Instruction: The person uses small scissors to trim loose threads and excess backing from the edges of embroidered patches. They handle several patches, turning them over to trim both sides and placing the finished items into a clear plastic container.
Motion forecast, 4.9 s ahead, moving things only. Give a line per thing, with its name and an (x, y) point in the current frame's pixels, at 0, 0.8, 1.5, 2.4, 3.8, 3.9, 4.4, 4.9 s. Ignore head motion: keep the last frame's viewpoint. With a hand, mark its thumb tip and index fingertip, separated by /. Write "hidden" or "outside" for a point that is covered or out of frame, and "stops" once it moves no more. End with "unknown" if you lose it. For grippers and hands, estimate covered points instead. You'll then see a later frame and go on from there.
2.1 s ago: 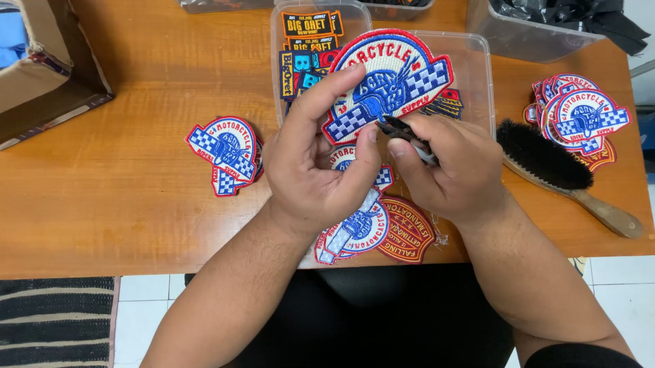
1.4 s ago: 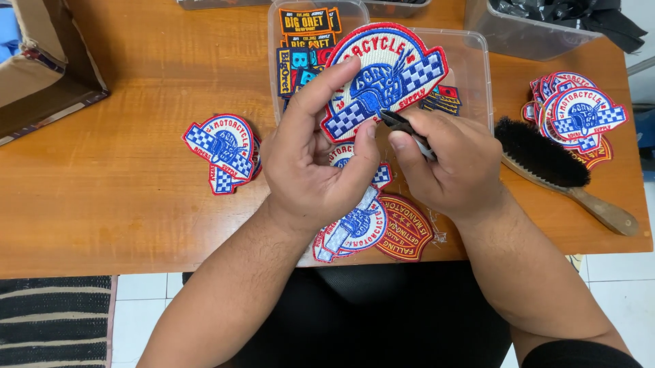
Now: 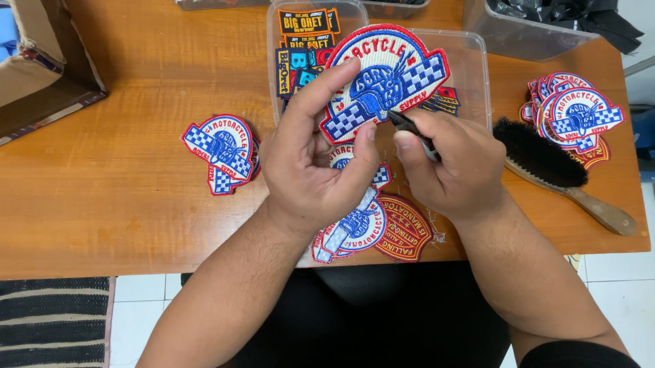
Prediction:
red, white and blue motorcycle patch: (381, 81) (380, 79) (382, 81) (380, 80) (382, 78) (387, 81) (396, 97) (398, 99)
small black thread snips: (414, 134) (409, 132) (408, 135) (415, 133) (427, 134) (427, 133) (479, 130) (473, 134)
left hand: (370, 123)/(347, 69) (369, 123)/(349, 72) (371, 123)/(351, 73) (369, 123)/(347, 72) (368, 122)/(328, 57) (369, 123)/(336, 59) (374, 124)/(352, 68) (404, 143)/(360, 65)
right hand: (406, 135)/(401, 117) (400, 136)/(398, 118) (399, 136)/(394, 121) (406, 134)/(400, 119) (410, 142)/(437, 103) (406, 141)/(438, 106) (443, 112)/(450, 98) (442, 119)/(442, 120)

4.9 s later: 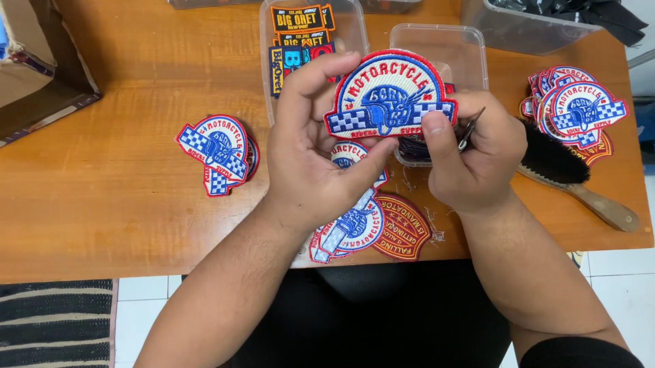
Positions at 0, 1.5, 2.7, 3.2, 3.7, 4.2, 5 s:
small black thread snips: (469, 131) (566, 124) (502, 128) (503, 129) (499, 131) (482, 145) (475, 137)
left hand: (396, 141)/(349, 62) (390, 140)/(349, 58) (392, 142)/(358, 58) (393, 142)/(361, 59) (394, 139)/(354, 53) (393, 142)/(343, 48) (389, 142)/(338, 46)
right hand: (436, 116)/(437, 116) (516, 105)/(495, 106) (470, 111)/(462, 102) (467, 109)/(462, 103) (459, 117)/(464, 99) (432, 133)/(461, 99) (429, 129)/(449, 90)

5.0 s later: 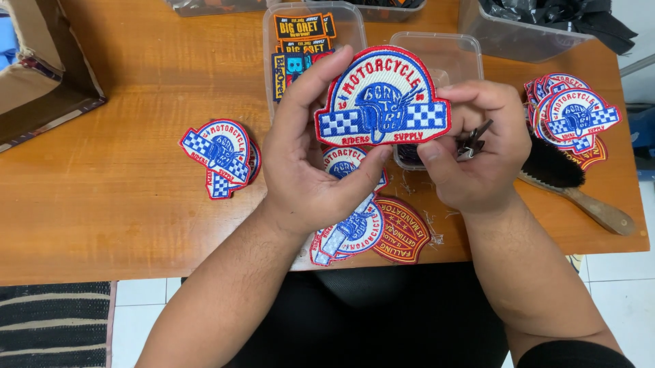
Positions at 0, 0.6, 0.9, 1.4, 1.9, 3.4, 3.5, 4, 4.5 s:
red, white and blue motorcycle patch: (381, 98) (383, 96) (389, 110) (396, 120) (396, 123) (395, 125) (395, 124) (402, 120) (405, 119)
left hand: (389, 147)/(340, 55) (381, 144)/(342, 53) (387, 144)/(350, 73) (364, 129)/(337, 165) (367, 136)/(334, 169) (342, 148)/(355, 160) (342, 147)/(353, 159) (351, 142)/(356, 160) (353, 140)/(357, 160)
right hand: (427, 135)/(447, 97) (428, 129)/(449, 94) (434, 141)/(448, 102) (441, 126)/(445, 131) (442, 126)/(445, 130) (442, 124)/(444, 131) stops

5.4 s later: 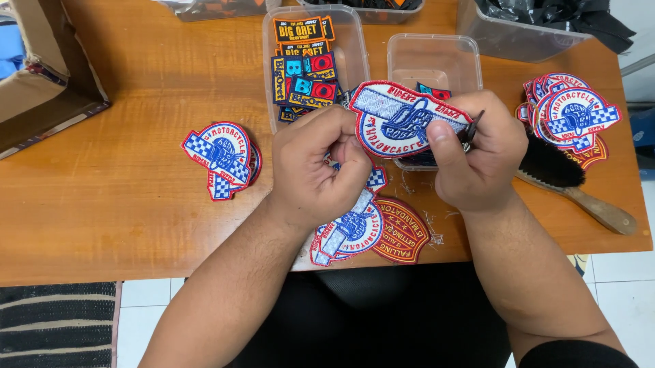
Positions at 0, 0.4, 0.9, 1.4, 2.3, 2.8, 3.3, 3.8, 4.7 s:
red, white and blue motorcycle patch: (406, 120) (408, 119) (410, 118) (407, 113) (407, 108) (409, 105) (410, 103) (408, 99) (396, 96)
small black thread snips: (470, 132) (472, 131) (474, 130) (469, 132) (469, 134) (471, 134) (469, 134) (465, 133) (448, 135)
left hand: (351, 142)/(363, 149) (357, 144)/(362, 151) (360, 140)/(363, 146) (357, 138)/(364, 143) (356, 139)/(353, 100) (364, 139)/(359, 91) (375, 144)/(362, 87) (391, 143)/(365, 81) (397, 146)/(361, 73)
right hand: (439, 120)/(443, 124) (442, 120)/(445, 118) (444, 119)/(445, 117) (438, 121)/(441, 121) (438, 122)/(437, 119) (438, 124)/(439, 119) (436, 124)/(437, 120) (435, 124)/(434, 123) (420, 130)/(422, 132)

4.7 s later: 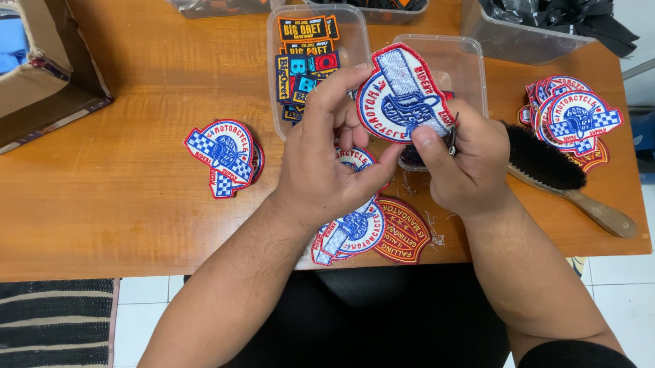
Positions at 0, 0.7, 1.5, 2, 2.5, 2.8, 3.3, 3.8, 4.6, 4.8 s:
red, white and blue motorcycle patch: (401, 96) (393, 96) (393, 93) (392, 94) (391, 92) (389, 90) (386, 87) (380, 88) (396, 88) (393, 84)
small black thread snips: (452, 136) (441, 150) (441, 150) (440, 150) (438, 149) (443, 147) (448, 140) (454, 139) (467, 133) (468, 129)
left hand: (401, 146)/(367, 72) (401, 142)/(363, 66) (403, 140)/(362, 60) (403, 144)/(361, 55) (402, 139)/(361, 54) (402, 138)/(360, 52) (397, 136)/(355, 50) (398, 133)/(347, 44) (355, 133)/(354, 75) (359, 130)/(352, 67)
right hand: (424, 131)/(425, 133) (408, 139)/(420, 149) (409, 136)/(409, 135) (410, 138)/(408, 134) (408, 138)/(412, 140) (415, 133)/(419, 139) (418, 127)/(422, 134) (426, 131)/(417, 125) (425, 122)/(448, 72) (424, 120)/(465, 59)

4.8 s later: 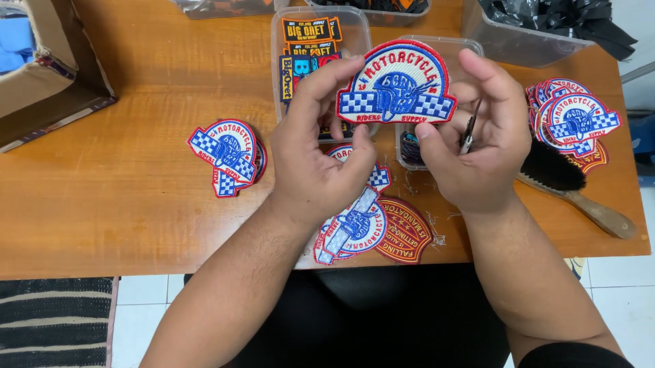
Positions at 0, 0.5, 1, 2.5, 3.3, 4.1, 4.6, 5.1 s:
red, white and blue motorcycle patch: (396, 85) (390, 87) (389, 94) (391, 105) (378, 108) (374, 113) stops
small black thread snips: (470, 130) (462, 134) (459, 136) (454, 136) (440, 138) (434, 138) stops
left hand: (363, 130)/(357, 67) (375, 128)/(356, 49) (387, 132)/(359, 59) (389, 144)/(363, 74) (376, 139)/(360, 64) (362, 144)/(362, 63) (373, 150)/(363, 65) (392, 155)/(366, 63)
right hand: (426, 121)/(467, 60) (420, 122)/(445, 70) (421, 124)/(440, 71) (407, 141)/(433, 95) (402, 145)/(412, 116) (390, 151)/(408, 123) (388, 151)/(409, 122) (384, 167)/(409, 123)

